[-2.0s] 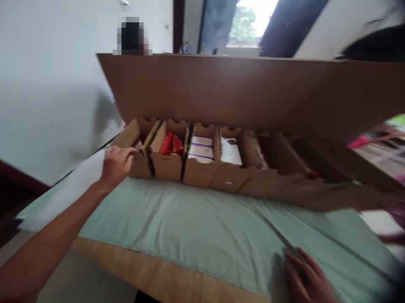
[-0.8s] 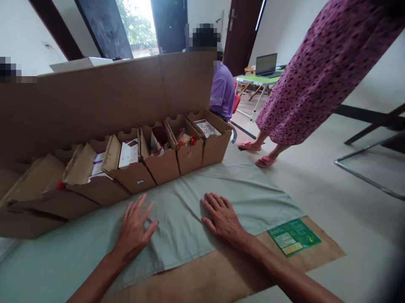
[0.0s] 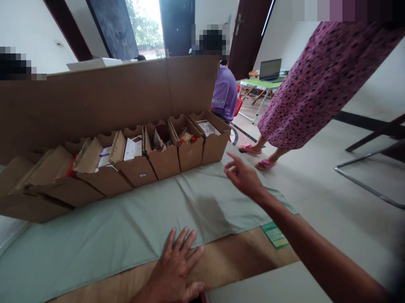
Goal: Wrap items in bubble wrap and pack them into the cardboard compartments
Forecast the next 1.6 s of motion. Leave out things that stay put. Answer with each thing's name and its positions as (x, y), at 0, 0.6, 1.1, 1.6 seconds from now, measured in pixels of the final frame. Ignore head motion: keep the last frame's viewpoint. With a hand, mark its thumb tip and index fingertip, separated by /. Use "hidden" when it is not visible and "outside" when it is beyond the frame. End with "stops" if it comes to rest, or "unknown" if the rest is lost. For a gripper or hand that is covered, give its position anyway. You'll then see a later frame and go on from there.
cardboard bin with Super Meal carton: (211, 137) (224, 157) (224, 180) (219, 186)
left hand: (200, 284)/(206, 249) (199, 272)/(202, 247) (186, 233)/(185, 209) (210, 219)/(195, 198)
right hand: (224, 171)/(222, 156) (225, 167)/(225, 168) (264, 185)/(263, 181) (241, 166)/(233, 163)

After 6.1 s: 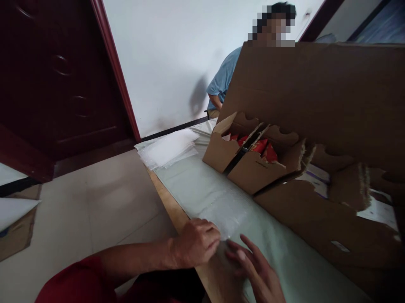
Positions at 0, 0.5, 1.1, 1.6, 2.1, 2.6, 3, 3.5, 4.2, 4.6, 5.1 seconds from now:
clear bubble wrap sheet: (223, 217) (210, 223) (210, 221) (227, 230) (197, 164) (196, 221) (211, 248) (287, 289) outside (313, 300) outside
clear bubble wrap sheet: (168, 148) (168, 148) (170, 146) (180, 163) (188, 195) (196, 227) (212, 256) outside outside outside hidden
left hand: (218, 244)/(218, 246) (154, 147)/(151, 144) (154, 147)/(153, 145) (180, 166)/(172, 169) unknown
right hand: (235, 238)/(235, 228) (222, 216)/(227, 208) (222, 216)/(226, 210) (241, 218)/(245, 207) (207, 166)/(204, 153) (192, 162)/(194, 156) (212, 213)/(212, 206) outside outside outside outside

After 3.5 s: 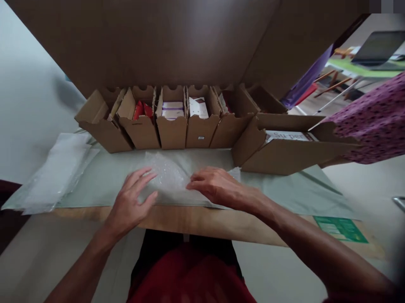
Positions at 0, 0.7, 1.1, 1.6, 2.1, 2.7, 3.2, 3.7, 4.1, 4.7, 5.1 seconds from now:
cardboard bin with Super Meal carton: (288, 146) (288, 146) (288, 146) (288, 146) (288, 146) (281, 149) (299, 145) (286, 145) stops
clear bubble wrap sheet: (180, 178) (196, 185) (186, 172) (194, 193) stops
clear bubble wrap sheet: (187, 181) (196, 189) (189, 182) hidden hidden hidden hidden hidden hidden hidden hidden
left hand: (153, 191)/(156, 175) (171, 192)/(171, 195) (156, 189)/(161, 191) (168, 195)/(170, 185) (148, 193)/(146, 180) (170, 183)/(172, 175) unknown
right hand: (197, 184)/(187, 189) (211, 197)/(214, 199) (233, 185)/(226, 188) (217, 195)/(211, 186) (246, 189)/(242, 182) (331, 150)/(335, 140) (352, 150)/(350, 149) (215, 181)/(208, 169) (198, 180)/(196, 169) (202, 182)/(199, 171) (207, 187)/(204, 175)

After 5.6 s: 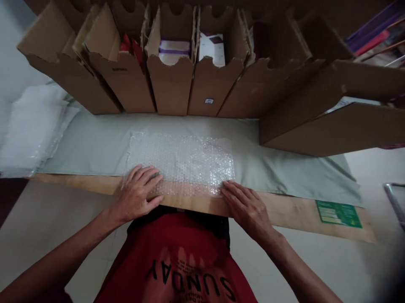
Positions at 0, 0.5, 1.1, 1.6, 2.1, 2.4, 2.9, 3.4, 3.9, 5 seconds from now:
clear bubble wrap sheet: (181, 164) (191, 166) (186, 166) (188, 164) (187, 162) (186, 162) (186, 163) (187, 162) (184, 161) (202, 178)
left hand: (160, 193)/(164, 178) (152, 176)/(152, 183) (138, 161)/(138, 161) (143, 151)/(141, 154) (143, 150)/(139, 150) (143, 150)/(139, 145) (145, 148)/(139, 138) (193, 185)/(195, 165) (137, 153)/(132, 148) (188, 138)/(193, 126)
right hand: (228, 197)/(221, 191) (236, 197)/(233, 176) (236, 174)/(235, 179) (233, 171)/(236, 180) (235, 170)/(241, 162) (237, 173)/(231, 164) (227, 178)/(228, 176) (224, 177)/(228, 174) (229, 164)/(228, 160) unknown

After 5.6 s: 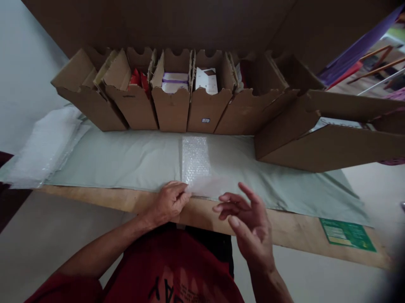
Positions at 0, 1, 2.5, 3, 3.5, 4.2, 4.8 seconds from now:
clear bubble wrap sheet: (197, 166) (195, 164) (192, 160) (191, 182) (230, 196) (356, 109) (312, 112)
left hand: (188, 191)/(191, 196) (182, 182)/(187, 167) (181, 172)/(180, 161) (184, 183)/(181, 168) (222, 200)/(228, 175) (311, 134)/(315, 136) (297, 139)/(322, 130)
right hand: (229, 212)/(235, 185) (206, 178)/(212, 161) (198, 181)/(193, 171) (200, 181)/(192, 181) (229, 202)/(225, 185) (384, 97)/(392, 104) (316, 114)/(315, 113)

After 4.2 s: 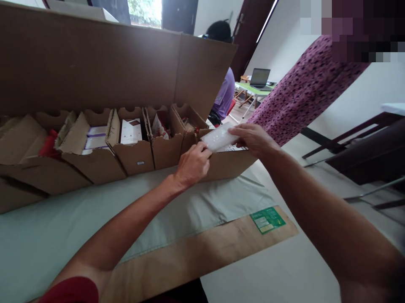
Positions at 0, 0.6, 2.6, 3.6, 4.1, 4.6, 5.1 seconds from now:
cardboard bin with Super Meal carton: (229, 157) (229, 157) (216, 174) (176, 197) (174, 199) (235, 184) (227, 135)
clear bubble wrap sheet: (219, 138) (202, 143) (178, 177) (130, 217) (154, 234) hidden hidden
left hand: (206, 158)/(210, 158) (200, 163)/(209, 154) unknown
right hand: (227, 130)/(231, 134) (206, 143)/(207, 142) (232, 197)/(236, 190) (194, 220)/(202, 202) (197, 212)/(202, 194) (245, 214)/(232, 199) (246, 143)/(230, 143)

